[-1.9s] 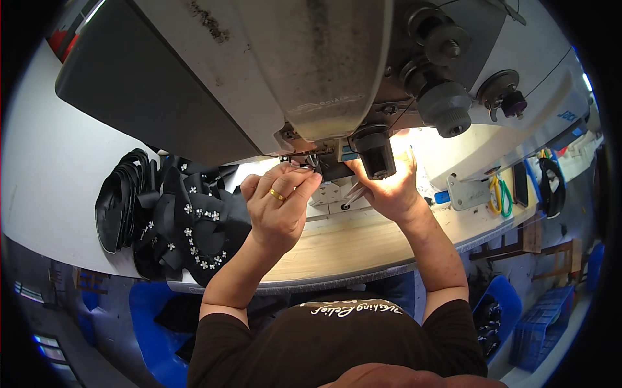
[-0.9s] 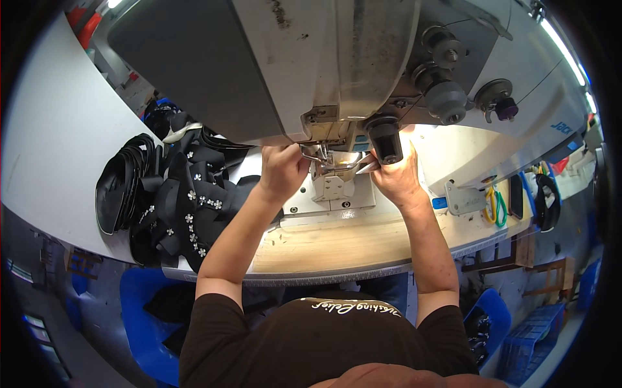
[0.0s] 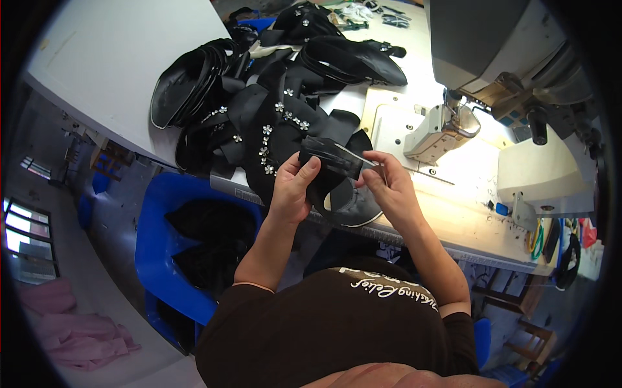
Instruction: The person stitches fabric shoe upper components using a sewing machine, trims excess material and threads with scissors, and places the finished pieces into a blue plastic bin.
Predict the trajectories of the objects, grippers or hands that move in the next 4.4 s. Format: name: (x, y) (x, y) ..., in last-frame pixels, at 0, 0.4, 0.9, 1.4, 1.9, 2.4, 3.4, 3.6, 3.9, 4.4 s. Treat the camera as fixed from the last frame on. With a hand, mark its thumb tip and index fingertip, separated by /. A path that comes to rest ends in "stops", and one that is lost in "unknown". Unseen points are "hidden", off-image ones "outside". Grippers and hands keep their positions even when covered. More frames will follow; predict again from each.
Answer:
black shoe upper with rhinestone flowers: (338, 182) (334, 183) (255, 138) (189, 78) (175, 96) hidden hidden hidden hidden hidden
black shoe upper with rhinestone flowers: (384, 48) (384, 48) (384, 48) (384, 48) (384, 48) (384, 48) (384, 48) (384, 48) (373, 45) (451, 37)
blue thread snips: (381, 175) (373, 174) (357, 176) (362, 177) (360, 182) (503, 198) hidden hidden hidden hidden
left hand: (315, 157)/(325, 151) (329, 172)/(330, 162) (208, 108)/(210, 97) (177, 56)/(182, 52) (200, 48)/(197, 39) (320, 133)/(327, 109) (395, 192)/(408, 172) (399, 193)/(411, 175) (401, 187)/(405, 175) (402, 177)/(406, 165)
right hand: (362, 174)/(366, 156) (349, 177)/(350, 166) (360, 182)/(354, 151) (363, 190)/(359, 157) (361, 191)/(357, 162) (491, 166)/(505, 158) (464, 117)/(461, 111) (440, 63)/(433, 57) (407, 65)/(403, 63) (468, 40)/(462, 24)

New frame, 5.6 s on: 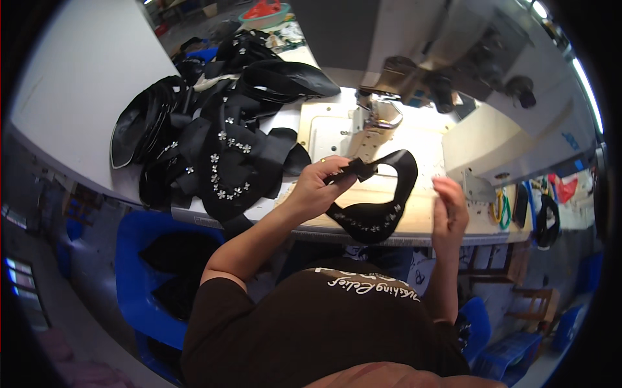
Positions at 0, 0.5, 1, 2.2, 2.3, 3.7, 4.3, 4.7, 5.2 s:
black shoe upper with rhinestone flowers: (377, 206) (363, 200) (387, 136) (394, 132) (395, 132) (377, 138) (363, 124) (357, 133) (382, 117)
blue thread snips: hidden (386, 197) (398, 168) (397, 150) (397, 149) (410, 137) (376, 152) (385, 172) (381, 159)
left hand: (352, 178)/(359, 171) (354, 184)/(357, 177) (352, 143)/(368, 137) (355, 140)/(366, 132) (355, 140)/(367, 132) (347, 103)/(350, 95) (343, 109)/(337, 108) (319, 105)/(319, 103) (351, 144)/(360, 140)
right hand: (432, 203)/(434, 187) (384, 190)/(384, 176) (408, 158)/(394, 137) (409, 143)/(390, 118) (409, 142)/(390, 117) (401, 137)/(397, 129) (379, 145)/(377, 120) (377, 156)/(381, 139) (387, 150)/(384, 128)

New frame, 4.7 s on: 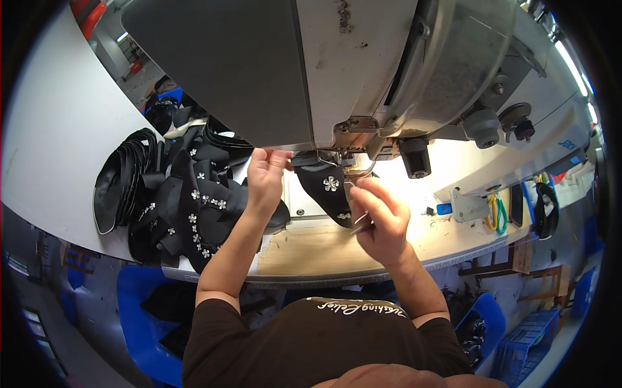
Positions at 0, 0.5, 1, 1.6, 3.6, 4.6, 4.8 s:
black shoe upper with rhinestone flowers: (326, 184) (339, 180) (347, 178) (350, 170) (321, 265) (322, 294) (322, 295)
blue thread snips: (362, 223) (356, 209) (378, 219) (381, 201) (398, 234) stops
scissors with yellow and green handles: (497, 212) (497, 212) (497, 212) (497, 212) (499, 201) (333, 267) (332, 266)
left hand: (284, 152)/(284, 150) (321, 197)/(330, 194) (325, 208)/(339, 199) (326, 197)/(340, 183) (280, 241)/(285, 239) (312, 260)/(322, 264) (320, 276)/(325, 265)
right hand: (351, 204)/(353, 189) (363, 195)/(356, 173) (383, 199)/(374, 188) (386, 186)/(376, 171) (499, 210)/(509, 199) (333, 272)/(318, 247) (333, 283)/(317, 255)

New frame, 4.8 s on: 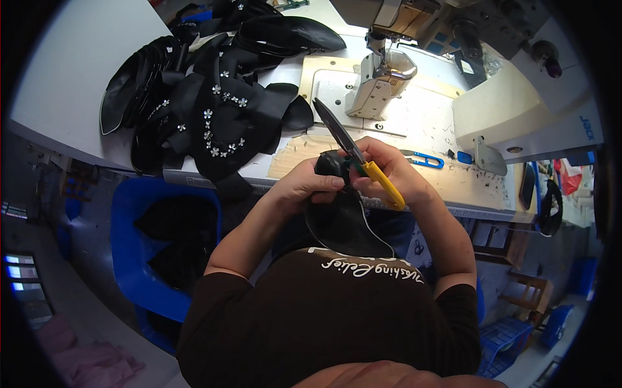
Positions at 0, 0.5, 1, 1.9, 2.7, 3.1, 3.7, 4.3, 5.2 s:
black shoe upper with rhinestone flowers: (340, 204) (313, 168) (297, 177) (300, 168) (299, 174) (294, 166) (325, 177) (324, 183) (336, 184)
scissors with yellow and green handles: (363, 162) (336, 116) (314, 118) (362, 158) (348, 153) (370, 153) (379, 185) (385, 188) (388, 186)
left hand: (342, 180)/(347, 173) (313, 154)/(314, 150) (303, 155)/(310, 157) (308, 158)/(311, 155) (306, 138)/(313, 132) (256, 125)/(267, 127) (315, 172)/(301, 151) (317, 181)/(311, 163) (343, 192)/(336, 176)
right hand: (355, 190)/(343, 157) (319, 137)/(330, 102) (314, 134)/(315, 100) (365, 182)/(362, 142) (340, 168)/(351, 138) (358, 178)/(371, 130) (374, 214)/(382, 169) (382, 216)/(382, 168) (386, 214)/(384, 163)

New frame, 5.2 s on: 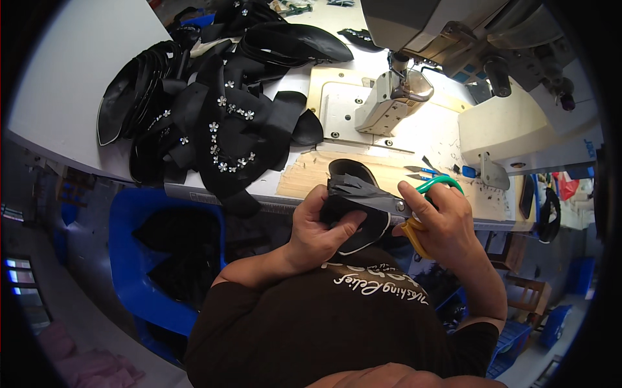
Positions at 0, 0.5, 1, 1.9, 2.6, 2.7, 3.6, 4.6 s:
black shoe upper with rhinestone flowers: (352, 206) (355, 203) (354, 208) (365, 214) (311, 184) (306, 185) (314, 188) (315, 195)
scissors with yellow and green handles: (400, 206) (403, 192) (391, 204) (405, 204) (371, 146) (368, 143) (397, 192) (402, 213)
left hand: (358, 214)/(352, 199) (352, 205)/(349, 191) (342, 197)/(338, 180) (359, 214)/(354, 197) (332, 111)/(331, 107) (270, 100)/(273, 96) (332, 190)/(330, 176) (365, 222)/(370, 212)
right hand: (398, 233)/(400, 186) (392, 225)/(405, 174) (389, 229)/(397, 189) (406, 232)/(410, 188) (355, 165)/(347, 126) (343, 166)/(341, 128) (395, 213)/(401, 176) (407, 231)/(407, 196)

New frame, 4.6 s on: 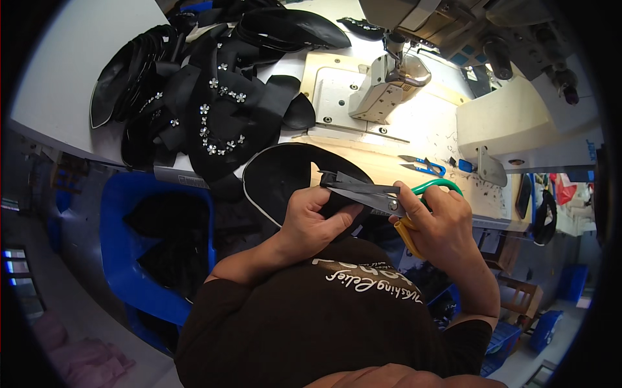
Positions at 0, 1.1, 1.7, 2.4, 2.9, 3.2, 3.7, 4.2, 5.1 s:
black shoe upper with rhinestone flowers: (303, 179) (307, 181) (318, 178) (326, 188) (334, 190) (327, 180) (323, 184) (350, 192) (226, 180)
scissors with yellow and green handles: (394, 202) (396, 202) (423, 210) (419, 208) (415, 214) (498, 236) (499, 217) (497, 203) (497, 203)
left hand: (355, 209)/(360, 200) (361, 209)/(363, 199) (363, 198)/(367, 186) (355, 202)/(363, 196) (363, 208)/(372, 198) (348, 194)/(358, 184) (357, 198)/(361, 187) (364, 207)/(373, 198) (135, 226)/(208, 173)
right hand: (399, 222)/(400, 184) (397, 220)/(401, 182) (411, 229)/(426, 195) (418, 221)/(416, 195) (408, 227)/(409, 199) (492, 236)/(507, 228) (496, 218)/(505, 213) (444, 209)/(475, 178) (284, 132)/(281, 126)

